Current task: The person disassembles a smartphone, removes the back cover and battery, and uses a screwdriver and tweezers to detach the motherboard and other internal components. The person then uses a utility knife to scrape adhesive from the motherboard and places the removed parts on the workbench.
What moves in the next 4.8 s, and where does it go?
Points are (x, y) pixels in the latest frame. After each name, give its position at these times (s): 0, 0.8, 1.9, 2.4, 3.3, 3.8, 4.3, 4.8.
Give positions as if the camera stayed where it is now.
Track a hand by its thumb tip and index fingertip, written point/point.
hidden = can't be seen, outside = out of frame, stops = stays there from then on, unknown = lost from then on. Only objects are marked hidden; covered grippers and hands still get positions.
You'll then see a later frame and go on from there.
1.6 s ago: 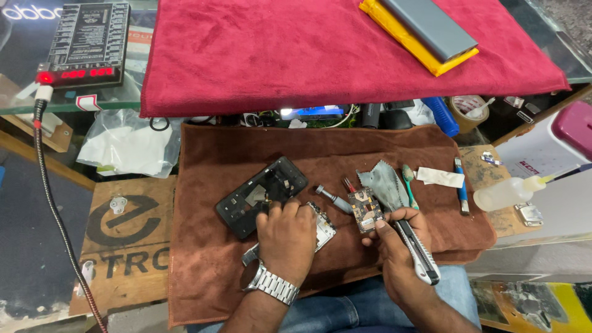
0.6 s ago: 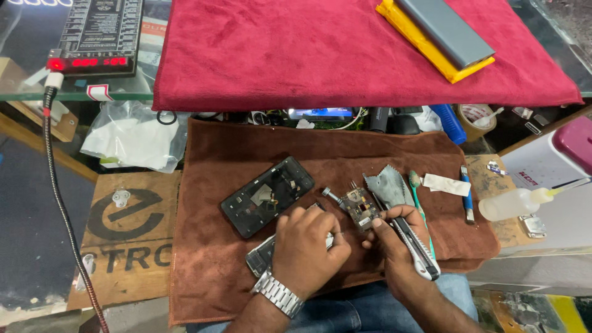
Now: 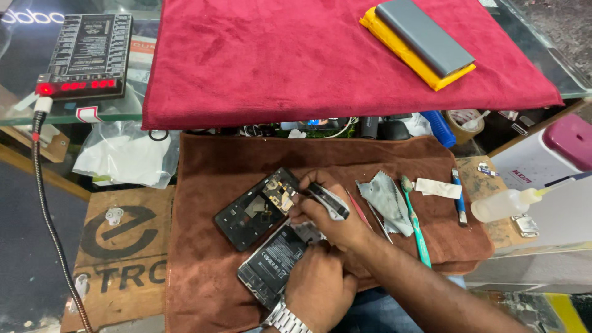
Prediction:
silver and black utility knife: (326, 200) (356, 243) (419, 272) (420, 274) (427, 293) (456, 289) (435, 275) (446, 274)
grey precision screwdriver: (338, 212) (339, 213) (357, 205) stops
tiny thin wire piece: hidden hidden (356, 249) (358, 248) (355, 242) (358, 248) (367, 253) (346, 238)
left hand: (350, 277)/(341, 256) (339, 259)/(328, 255) (355, 247)/(348, 227) (355, 249)/(356, 249) (356, 248)/(358, 234) (359, 255)/(363, 243) (366, 259)/(359, 237) (339, 235)/(342, 228)
right hand: (301, 202)/(303, 189) (341, 223)/(346, 214) (367, 255)/(375, 246) (367, 259)/(375, 244) (397, 272)/(401, 247) (409, 263)/(409, 242) (382, 253)/(391, 244) (413, 246)/(396, 230)

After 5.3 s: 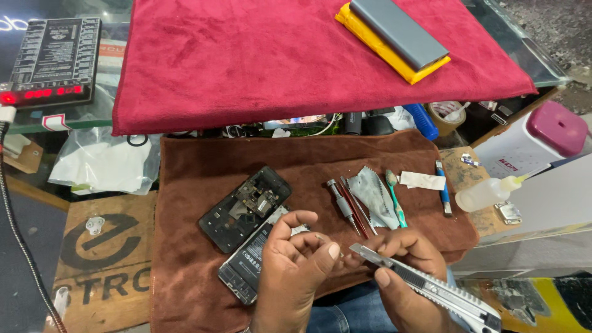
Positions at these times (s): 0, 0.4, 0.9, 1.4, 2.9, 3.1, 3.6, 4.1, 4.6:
left hand: (334, 246)/(314, 214) (334, 244)/(308, 223) (338, 245)/(316, 224) (338, 243)/(312, 222) (327, 226)/(303, 210) (342, 237)/(328, 214) (343, 243)/(331, 228) (343, 238)/(330, 225) (343, 237)/(330, 229)
right hand: (381, 271)/(383, 254) (376, 278)/(381, 261) (376, 281)/(381, 263) (382, 283)/(387, 265) (375, 266)/(384, 255) (379, 270)/(387, 257) (382, 274)/(385, 261) (385, 275)/(391, 260) (385, 272)/(391, 258)

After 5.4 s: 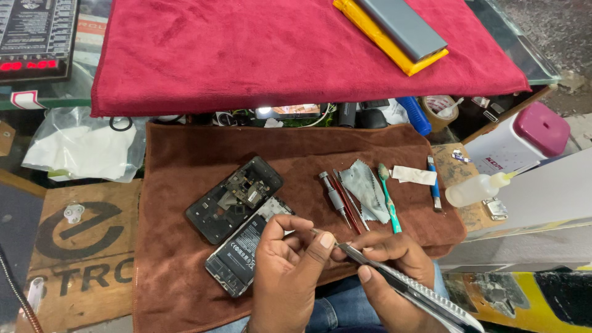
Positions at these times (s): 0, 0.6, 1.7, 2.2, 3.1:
silver and black utility knife: (411, 288) (402, 297) (410, 287) stops
tiny thin wire piece: (325, 235) (324, 235) (333, 240) stops

